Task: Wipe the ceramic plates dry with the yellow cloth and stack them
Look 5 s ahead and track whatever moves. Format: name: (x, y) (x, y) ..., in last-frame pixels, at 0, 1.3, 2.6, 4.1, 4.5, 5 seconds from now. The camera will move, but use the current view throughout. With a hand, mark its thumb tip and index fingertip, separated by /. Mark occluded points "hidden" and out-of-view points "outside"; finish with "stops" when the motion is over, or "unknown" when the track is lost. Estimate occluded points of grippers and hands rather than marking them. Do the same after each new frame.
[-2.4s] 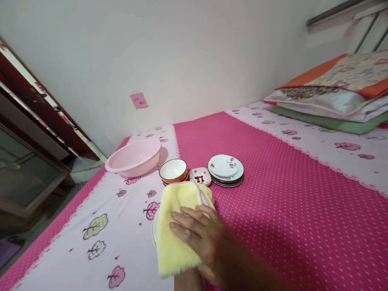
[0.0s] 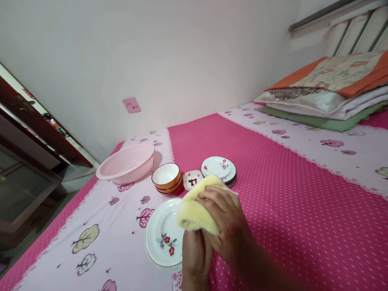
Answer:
yellow cloth: (200, 207) (198, 220) (239, 191) (197, 221) (211, 190) (200, 218)
small white plate with red flowers: hidden (207, 204) (207, 209) hidden (214, 215) (200, 212)
right hand: (204, 216)/(195, 202) (203, 226)/(194, 212) (234, 181)/(233, 175) (203, 248)/(184, 230) (215, 212)/(198, 192) (186, 245)/(170, 224)

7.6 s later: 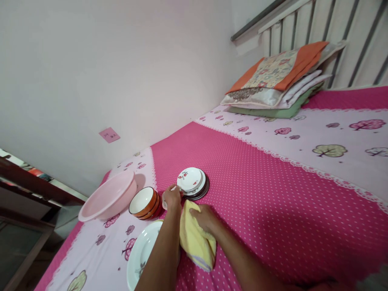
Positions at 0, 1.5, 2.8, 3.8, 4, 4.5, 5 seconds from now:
yellow cloth: (197, 236) hidden (209, 219) (166, 229) (165, 258) (166, 233) (161, 266)
small white plate with red flowers: (148, 255) (145, 262) (164, 240) (165, 246) (166, 247) (169, 249) (168, 243)
left hand: (176, 182)/(176, 183) (134, 256)/(127, 266) (144, 243)/(152, 229) (144, 245)/(161, 225) unknown

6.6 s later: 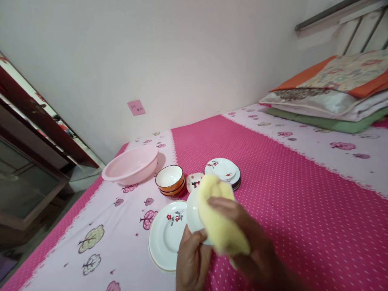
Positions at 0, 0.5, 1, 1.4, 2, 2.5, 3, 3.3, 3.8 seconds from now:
yellow cloth: (221, 214) (225, 207) (212, 229) (212, 231) (219, 212) (219, 226) (233, 214) (216, 227) (226, 224)
small white plate with red flowers: (206, 214) (216, 219) (192, 211) (209, 213) (198, 211) (215, 214) (212, 215) (191, 213) (219, 213)
left hand: (200, 223)/(208, 208) (222, 236)/(215, 212) (169, 219)/(183, 205) (182, 217)/(202, 210) (175, 217)/(188, 200) (187, 219)/(201, 205) (187, 216)/(196, 200) (167, 218)/(178, 198) (193, 218)/(207, 205)
right hand: (222, 241)/(212, 207) (224, 220)/(217, 198) (212, 241)/(203, 222) (206, 245)/(194, 229) (222, 228)/(208, 207) (209, 242)/(194, 225) (233, 211)/(221, 191) (221, 236)/(206, 214) (217, 236)/(206, 223)

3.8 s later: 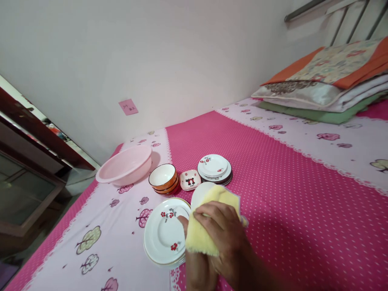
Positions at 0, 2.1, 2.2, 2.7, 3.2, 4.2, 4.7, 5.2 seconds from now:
yellow cloth: (212, 218) hidden hidden hidden hidden (232, 222) (231, 221) (236, 223)
small white plate with red flowers: (209, 208) (210, 162) (212, 162) stops
small white plate with red flowers: (168, 231) (168, 231) (168, 231) (168, 231) (168, 231) (168, 229) (166, 213) (195, 214)
left hand: (185, 214)/(197, 201) (199, 162)/(198, 163) (201, 162)/(199, 163) (202, 164)/(201, 165) (200, 171)/(197, 171) (159, 222)/(154, 227) (156, 210)/(153, 208) (174, 211)/(186, 198)

